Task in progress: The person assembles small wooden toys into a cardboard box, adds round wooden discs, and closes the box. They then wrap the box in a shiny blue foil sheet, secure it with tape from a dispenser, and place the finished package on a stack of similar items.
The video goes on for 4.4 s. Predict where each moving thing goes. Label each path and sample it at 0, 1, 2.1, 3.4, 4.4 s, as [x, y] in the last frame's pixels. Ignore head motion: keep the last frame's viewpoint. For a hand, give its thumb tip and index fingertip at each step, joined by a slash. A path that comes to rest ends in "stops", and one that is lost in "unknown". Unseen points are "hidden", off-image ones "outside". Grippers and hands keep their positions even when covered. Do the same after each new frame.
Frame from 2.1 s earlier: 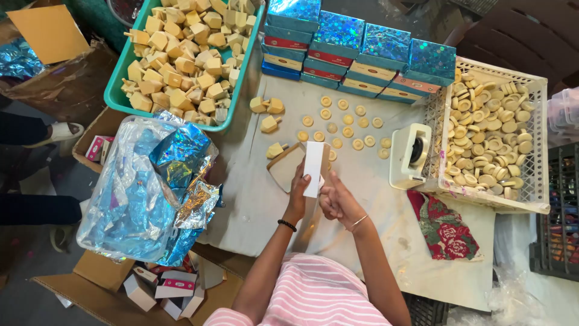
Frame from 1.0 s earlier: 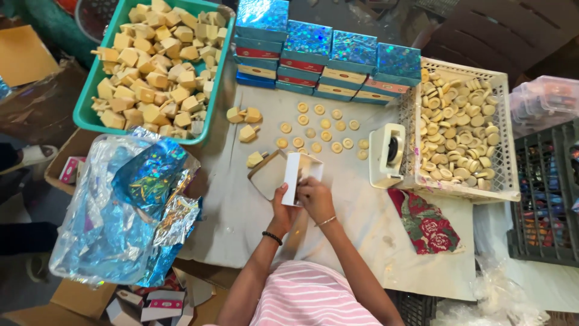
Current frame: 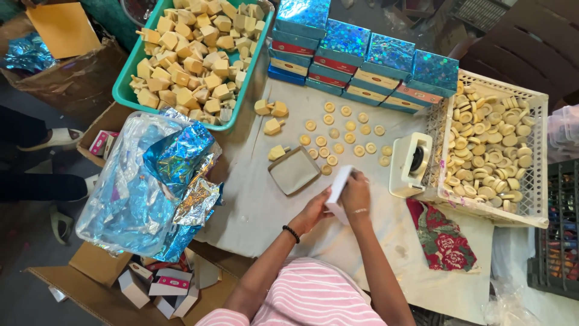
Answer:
white cardboard box tray: [342, 194] [368, 177] stops
floral printed box lid: [294, 170] [294, 170] [328, 180] [329, 192] [311, 177]
small pale wiping cloth: [315, 184] [286, 179] [338, 166] [330, 184] [325, 180]
left hand: [328, 190]/[336, 188] outside [316, 198]/[314, 193] [326, 204]/[324, 194] [285, 177]/[294, 171]
right hand: [344, 181]/[341, 172] [289, 199]/[284, 190] [354, 175]/[354, 168] [337, 187]/[331, 175] [330, 185]/[331, 176]

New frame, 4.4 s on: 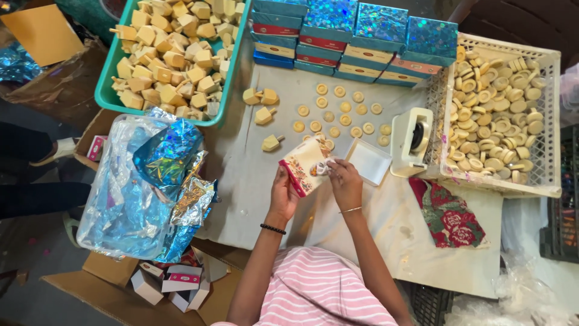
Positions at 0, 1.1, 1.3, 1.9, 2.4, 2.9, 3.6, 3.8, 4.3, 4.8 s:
floral printed box lid: [306, 166] [303, 174] [327, 188] [310, 177] [313, 184] [305, 167] [320, 192] [310, 183] [312, 175] [310, 171]
small pale wiping cloth: [323, 168] [308, 184] [298, 173] [327, 186] [314, 166] [311, 184] [349, 162] [332, 172] [351, 169] [306, 177]
left hand: [281, 167]/[292, 159] [277, 173]/[287, 168] [295, 177]/[303, 174] [287, 173]/[297, 170] [305, 175]/[314, 176] [281, 169]/[291, 164] [289, 174]/[299, 174] [278, 174]/[287, 172] [322, 203]/[316, 186] [306, 204]/[295, 174]
right hand: [328, 172]/[328, 163] [305, 187]/[305, 179] [304, 177]/[304, 170] [337, 182]/[337, 175] [315, 176]/[313, 167] [314, 194]/[304, 188] [356, 170]/[356, 162] [344, 181]/[342, 173] [354, 177]/[359, 170] [304, 191]/[297, 183]

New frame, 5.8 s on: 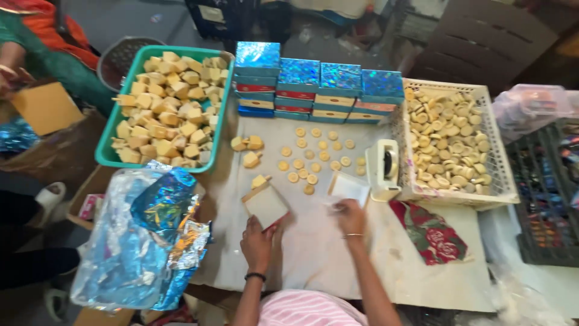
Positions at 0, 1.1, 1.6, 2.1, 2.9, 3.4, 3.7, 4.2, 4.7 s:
white cardboard box tray: [349, 189] [303, 195] [297, 197] [296, 197] [296, 204] stops
floral printed box lid: [266, 206] [224, 212] stops
small pale wiping cloth: [333, 208] [352, 219] stops
wooden spinning top: [260, 181] hidden hidden hidden [292, 197] [290, 204] [285, 207] stops
wooden spinning top: [252, 159] [252, 159] [252, 159] [237, 152] hidden hidden [285, 225] [302, 217] [305, 199]
left hand: [271, 229]/[253, 216] [259, 183]/[248, 167] [264, 178]/[253, 176] [245, 160]/[232, 155] [281, 210]/[275, 204] [284, 212]/[281, 205] [275, 211]/[277, 208] [292, 204]/[300, 199] [298, 224]/[285, 201]
right hand: [338, 213]/[337, 205] [302, 215]/[299, 213] [298, 217]/[294, 215] [295, 217]/[294, 215] [295, 199]/[296, 198] [282, 206]/[293, 197] [289, 207]/[298, 197] [307, 225]/[307, 213] [305, 206]/[304, 192]

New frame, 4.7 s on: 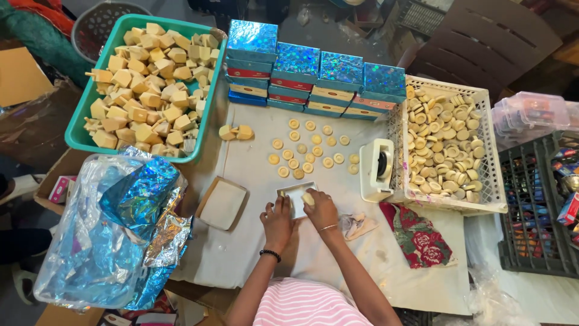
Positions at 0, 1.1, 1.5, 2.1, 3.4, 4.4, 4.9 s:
round wooden disc: [318, 150] [318, 150] [318, 150] [318, 150] [318, 148] [299, 194] [299, 194]
round wooden disc: [308, 168] [308, 168] [308, 168] [308, 168] hidden hidden [336, 228]
round wooden disc: [327, 162] [327, 162] [329, 161] hidden hidden hidden [342, 234]
left hand: [298, 222]/[286, 198] [300, 220]/[290, 193] [290, 214]/[280, 198] [277, 211]/[272, 200] [296, 223]/[293, 199] [295, 220]/[293, 199] [301, 197]/[299, 197]
right hand: [306, 205]/[307, 191] [326, 179]/[320, 171] [325, 167]/[328, 153] [322, 167]/[319, 158] [318, 162]/[318, 148] [316, 189]/[315, 181] [340, 227]/[338, 217]

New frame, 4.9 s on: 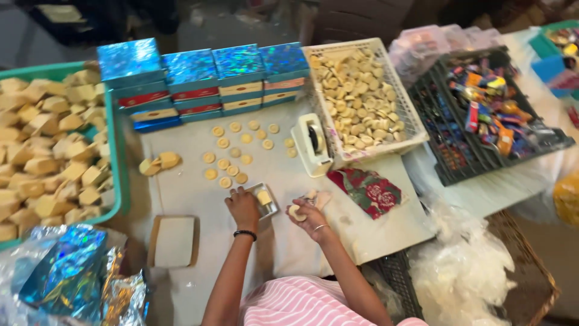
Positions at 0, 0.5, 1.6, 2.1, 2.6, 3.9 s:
round wooden disc: [295, 211] [266, 209] [247, 220] [257, 211] [257, 211] [260, 205]
round wooden disc: [299, 216] hidden hidden [256, 155] stops
left hand: [250, 197]/[248, 198] [256, 204]/[263, 204] [239, 219]/[243, 215] [230, 220]/[233, 217] [215, 186]/[212, 179] [266, 217]/[261, 210]
right hand: [298, 209]/[294, 201] [268, 209]/[264, 202] [252, 216]/[244, 207] [262, 201]/[267, 179] [264, 199]/[264, 180] [266, 203]/[262, 197]

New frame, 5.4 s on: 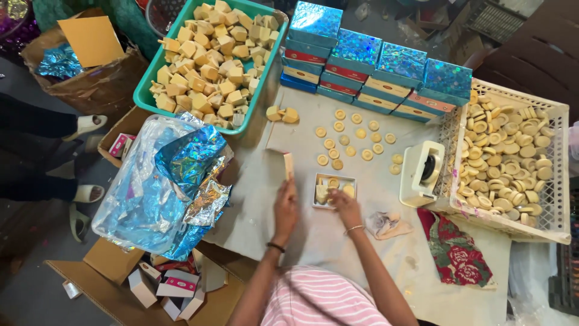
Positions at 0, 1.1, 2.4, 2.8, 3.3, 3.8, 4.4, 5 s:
floral printed box lid: [289, 172] [337, 192] [340, 188] [339, 185] [331, 186] [340, 191] [338, 191] [331, 190]
left hand: [293, 200]/[292, 182] [326, 216]/[317, 195] [322, 198]/[322, 161] [324, 199]/[319, 158] [325, 204]/[320, 159] [325, 200]/[324, 165] [322, 203]/[318, 162] [321, 209]/[319, 167]
right hand: [334, 192]/[329, 189] [355, 208]/[358, 208] [322, 195]/[320, 182] [322, 192]/[320, 177] [329, 184]/[335, 166] [325, 207]/[327, 190] [319, 180]/[324, 168] [345, 186]/[345, 173]

